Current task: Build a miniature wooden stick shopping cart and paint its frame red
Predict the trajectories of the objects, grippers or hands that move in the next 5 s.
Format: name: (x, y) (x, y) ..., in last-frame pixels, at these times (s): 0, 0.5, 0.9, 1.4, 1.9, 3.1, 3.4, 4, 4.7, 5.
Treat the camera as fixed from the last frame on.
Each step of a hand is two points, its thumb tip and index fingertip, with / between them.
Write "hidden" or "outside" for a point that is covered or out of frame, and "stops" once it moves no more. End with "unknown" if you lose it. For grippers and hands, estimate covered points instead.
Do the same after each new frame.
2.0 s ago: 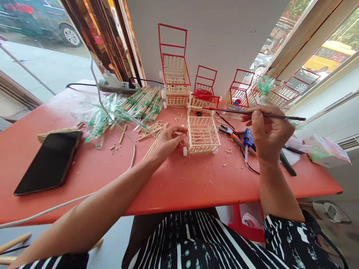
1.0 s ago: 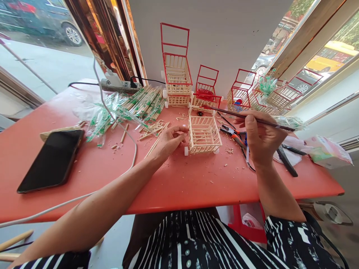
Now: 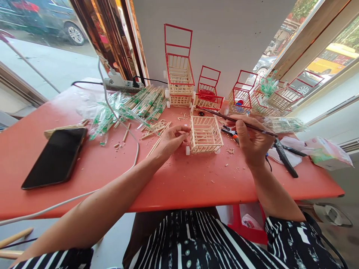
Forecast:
thin dark paintbrush: (238, 122) (241, 120) (237, 122) (236, 121) (231, 124) (227, 128) (231, 124) (230, 124) (231, 124) (230, 129)
right hand: (237, 121)/(231, 116) (242, 118)/(234, 117) (236, 123)/(231, 117) (235, 122)/(229, 116) (232, 127)/(226, 120) (227, 130)/(219, 124) (232, 127)/(226, 120) (231, 128)/(224, 122) (231, 127)/(224, 122) (231, 129)/(222, 125)

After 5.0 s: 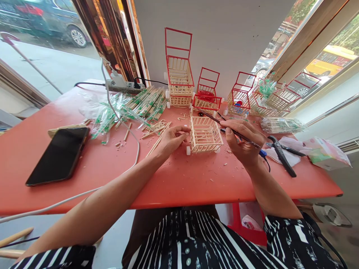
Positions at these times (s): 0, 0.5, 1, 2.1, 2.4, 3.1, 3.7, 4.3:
thin dark paintbrush: (228, 128) (228, 126) (225, 129) (229, 126) (229, 126) (230, 123) (235, 122) (245, 119)
right hand: (229, 128)/(220, 124) (228, 127)/(221, 122) (225, 128)/(217, 127) (229, 126)/(220, 124) (231, 125)/(222, 124) (229, 121)/(221, 122) (233, 118)/(224, 120) (240, 115)/(232, 119)

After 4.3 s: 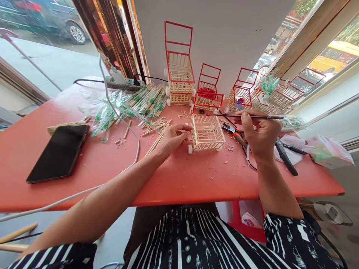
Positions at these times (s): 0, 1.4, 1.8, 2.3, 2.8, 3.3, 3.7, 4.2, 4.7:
thin dark paintbrush: (247, 116) (228, 83) (227, 86) (274, 97) (232, 113) (247, 114) (235, 117) (251, 116) (255, 117)
right hand: (242, 112)/(233, 117) (227, 81)/(226, 84) (229, 86)/(225, 86) (279, 94)/(271, 96) (236, 106)/(232, 112) (250, 108)/(243, 115) (240, 113)/(234, 117) (254, 112)/(245, 116) (255, 114)/(245, 117)

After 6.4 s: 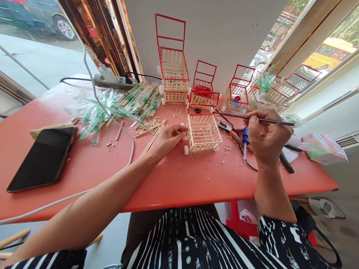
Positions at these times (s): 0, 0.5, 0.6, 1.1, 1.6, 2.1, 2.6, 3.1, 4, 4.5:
thin dark paintbrush: (253, 118) (255, 120) (255, 118) (259, 117) (258, 118) (253, 122) (261, 118) (269, 117) (226, 128) (231, 130)
right hand: (254, 117)/(245, 117) (254, 119)/(245, 118) (256, 118)/(246, 117) (260, 117)/(250, 116) (258, 117)/(249, 116) (251, 119)/(241, 119) (263, 115)/(251, 115) (269, 114)/(256, 114) (225, 130)/(216, 128) (231, 130)/(222, 130)

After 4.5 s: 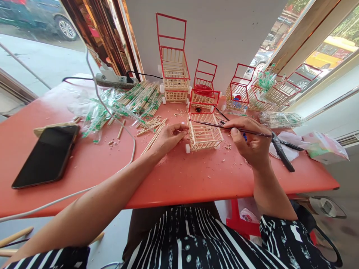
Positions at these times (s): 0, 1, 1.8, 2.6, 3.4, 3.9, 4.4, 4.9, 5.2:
thin dark paintbrush: (231, 128) (228, 126) (232, 129) (250, 117) (227, 128) (233, 130) (269, 96) (224, 81) (222, 82)
right hand: (232, 128)/(223, 128) (228, 127)/(218, 126) (233, 128)/(223, 129) (249, 116)/(241, 117) (228, 129)/(218, 129) (234, 130)/(223, 131) (271, 96)/(262, 93) (224, 79)/(222, 82) (222, 80)/(220, 82)

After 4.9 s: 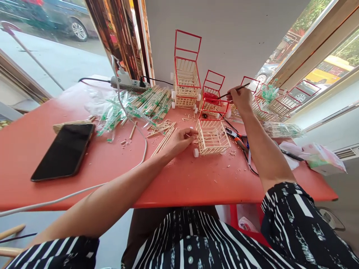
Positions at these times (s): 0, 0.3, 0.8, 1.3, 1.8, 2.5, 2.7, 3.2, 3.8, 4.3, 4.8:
thin dark paintbrush: (231, 92) (229, 93) (229, 100) (273, 105) (241, 127) (246, 134) (248, 132) (235, 135) (237, 135) (238, 134) (241, 136)
right hand: (231, 90)/(229, 93) (229, 91)/(227, 92) (232, 101)/(227, 100) (275, 108)/(268, 104) (243, 125)/(236, 126) (246, 133)/(238, 134) (248, 131)/(239, 132) (235, 137)/(226, 136) (236, 136)/(227, 135) (238, 135)/(229, 135) (240, 136)/(231, 136)

